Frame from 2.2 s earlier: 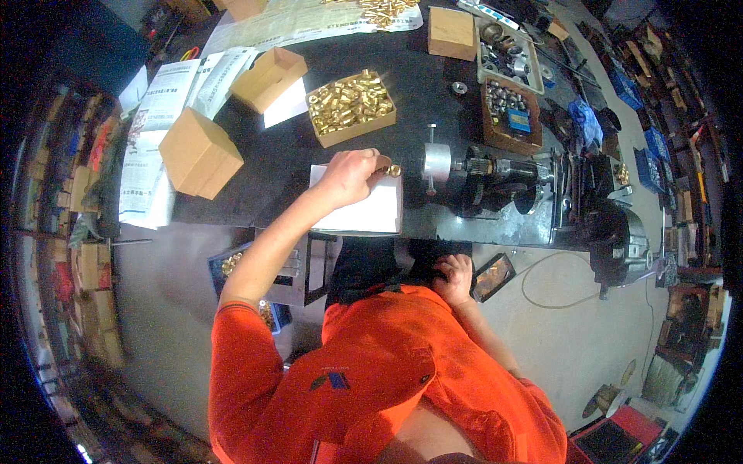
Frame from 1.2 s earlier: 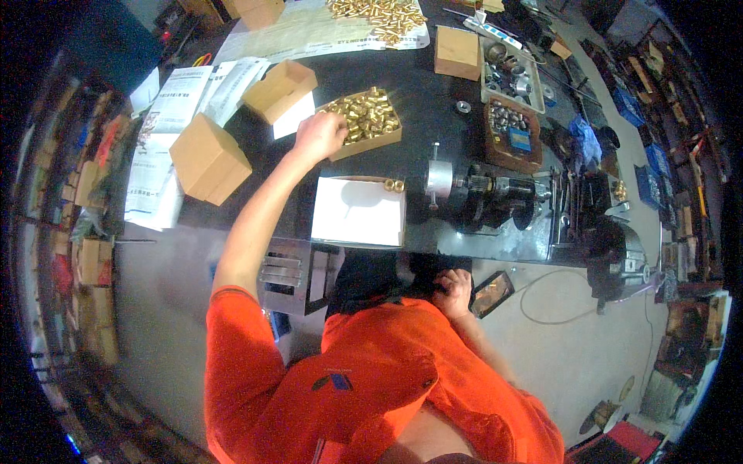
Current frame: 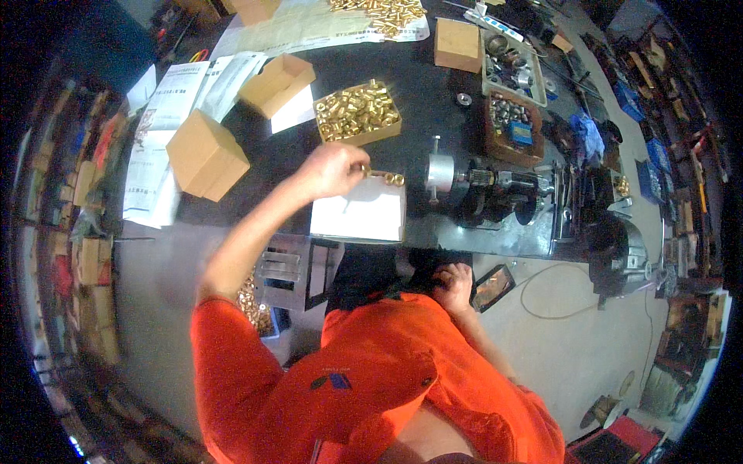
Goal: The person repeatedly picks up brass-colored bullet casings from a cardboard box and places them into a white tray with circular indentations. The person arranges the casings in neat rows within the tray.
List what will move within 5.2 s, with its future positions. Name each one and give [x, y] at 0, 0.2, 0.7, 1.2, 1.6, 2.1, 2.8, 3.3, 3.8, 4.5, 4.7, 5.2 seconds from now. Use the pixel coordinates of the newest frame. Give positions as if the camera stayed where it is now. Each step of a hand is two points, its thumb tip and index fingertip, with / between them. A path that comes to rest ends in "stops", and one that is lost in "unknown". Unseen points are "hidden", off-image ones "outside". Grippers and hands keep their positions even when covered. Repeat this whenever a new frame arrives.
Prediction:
brass casing: [363, 168] [373, 178] [379, 175] stops
brass casing: hidden hidden hidden hidden hidden [338, 108] [370, 175] stops
brass casing: hidden hidden hidden hidden hidden hidden hidden hidden hidden [329, 105] [345, 155] [355, 180]
left hand: [358, 170]/[361, 165] [365, 185]/[370, 178] [373, 182]/[379, 172] [373, 181]/[379, 170] [337, 121]/[335, 111] [339, 118]/[337, 111] [362, 182]/[368, 170] [357, 170]/[361, 156] [339, 101]/[329, 96] [333, 111]/[328, 108] [346, 160]/[340, 154] [349, 191]/[348, 185]

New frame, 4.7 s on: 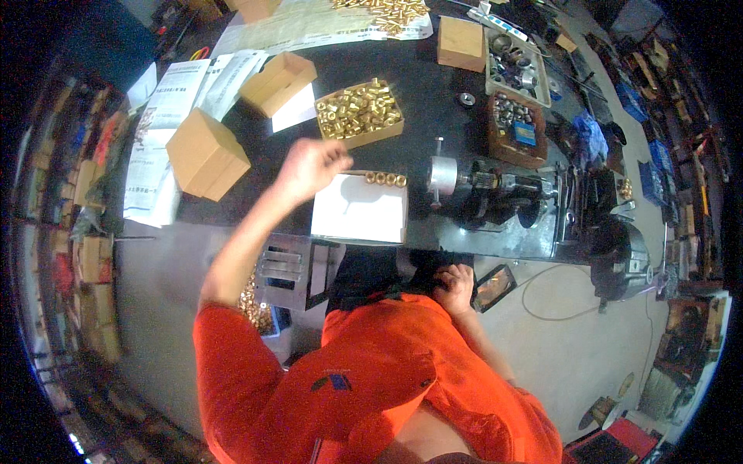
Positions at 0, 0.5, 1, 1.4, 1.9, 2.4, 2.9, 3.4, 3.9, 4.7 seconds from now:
brass casing: [346, 155] [356, 181] [361, 177] stops
left hand: [347, 160]/[341, 154] [350, 191]/[349, 186] [354, 181]/[356, 175] [353, 181]/[357, 175] [357, 182]/[358, 175] [354, 184]/[358, 177] [356, 179]/[356, 171] [343, 109]/[333, 106] [328, 120]/[320, 114] [343, 192]/[343, 179]

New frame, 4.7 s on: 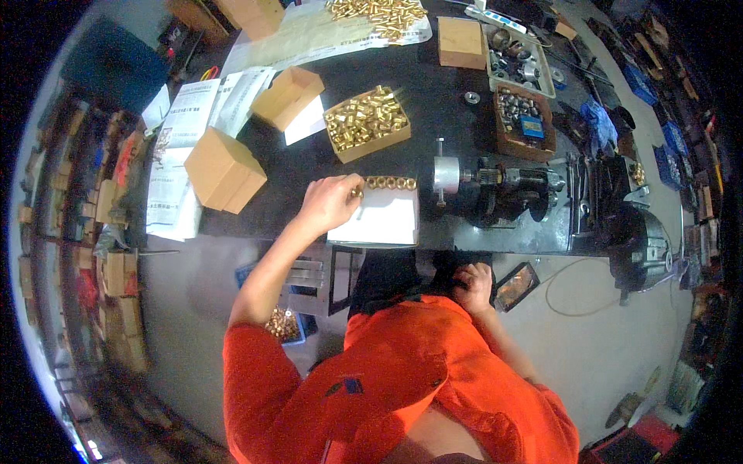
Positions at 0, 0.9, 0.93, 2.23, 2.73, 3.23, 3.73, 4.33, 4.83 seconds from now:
left hand: [357, 198]/[356, 186] [356, 173]/[354, 160] [351, 162]/[348, 151] [350, 191]/[346, 186] [354, 189]/[351, 184] [350, 187]/[348, 180] [348, 133]/[341, 130] [343, 192]/[341, 183] [343, 191]/[340, 184]

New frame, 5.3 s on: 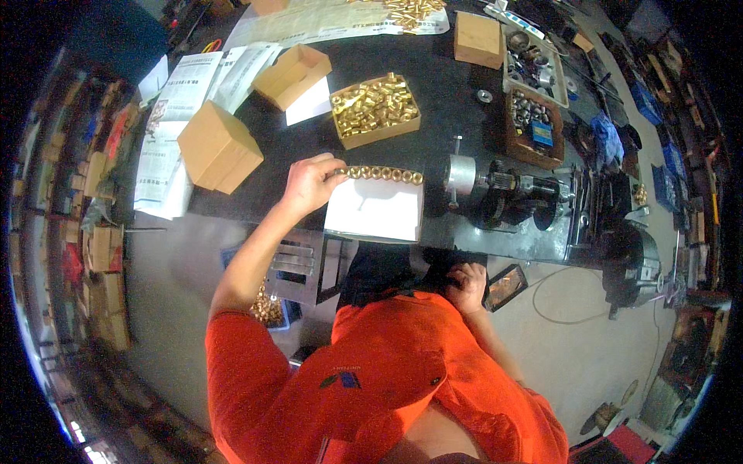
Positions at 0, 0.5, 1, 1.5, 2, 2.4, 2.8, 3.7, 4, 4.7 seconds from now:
brass casing: hidden hidden hidden hidden hidden hidden hidden hidden [366, 113] [357, 146]
left hand: [345, 178]/[343, 170] [344, 175]/[340, 162] [362, 105]/[356, 99] [356, 112]/[352, 108] [334, 181]/[329, 177] [343, 185]/[338, 181] [343, 185]/[338, 182] [341, 180]/[333, 174] [365, 120]/[357, 117] [352, 151]/[353, 143]

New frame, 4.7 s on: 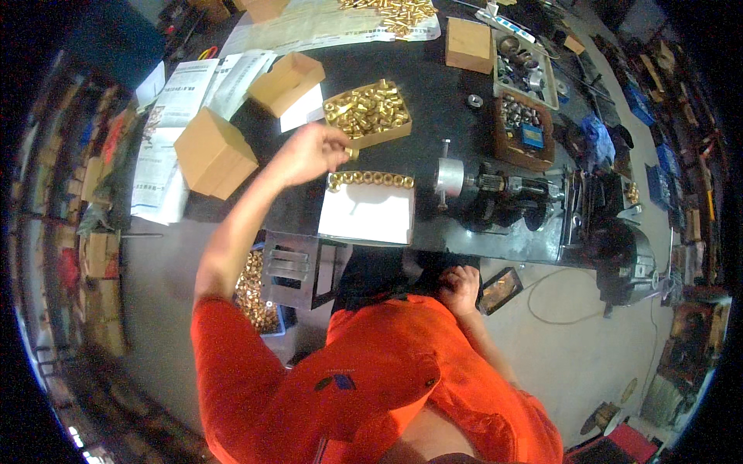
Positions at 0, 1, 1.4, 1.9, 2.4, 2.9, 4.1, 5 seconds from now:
brass casing: [351, 152] [347, 185] stops
left hand: [345, 156]/[346, 149] [345, 193]/[342, 180] [345, 189]/[342, 176] [337, 137]/[337, 130] [347, 138]/[338, 139] [347, 135]/[344, 132] [362, 212]/[359, 203] [354, 192]/[351, 185]

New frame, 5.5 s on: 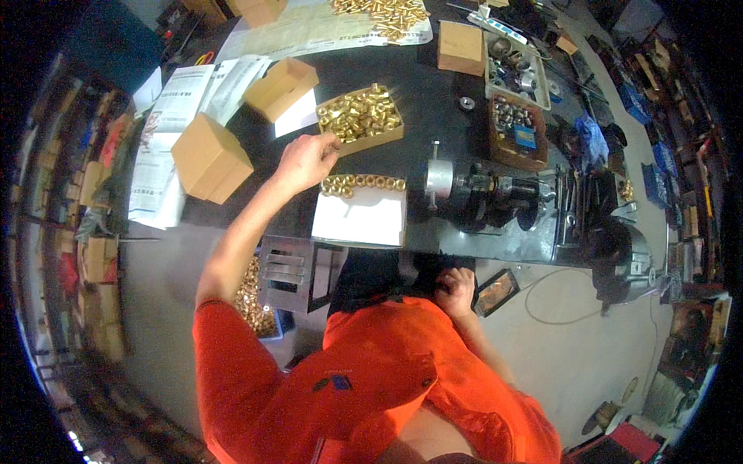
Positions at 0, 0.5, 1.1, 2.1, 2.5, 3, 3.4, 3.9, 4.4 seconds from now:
brass casing: hidden hidden hidden [364, 115] [359, 199] [359, 192] stops
brass casing: hidden hidden hidden hidden hidden hidden hidden [386, 112] [372, 134]
left hand: [336, 155]/[334, 149] [348, 197]/[344, 181] [354, 160]/[345, 152] [360, 119]/[355, 116] [358, 204]/[354, 200] [355, 196]/[351, 194] [354, 175]/[351, 169] [386, 118]/[374, 117] [372, 140]/[366, 135]

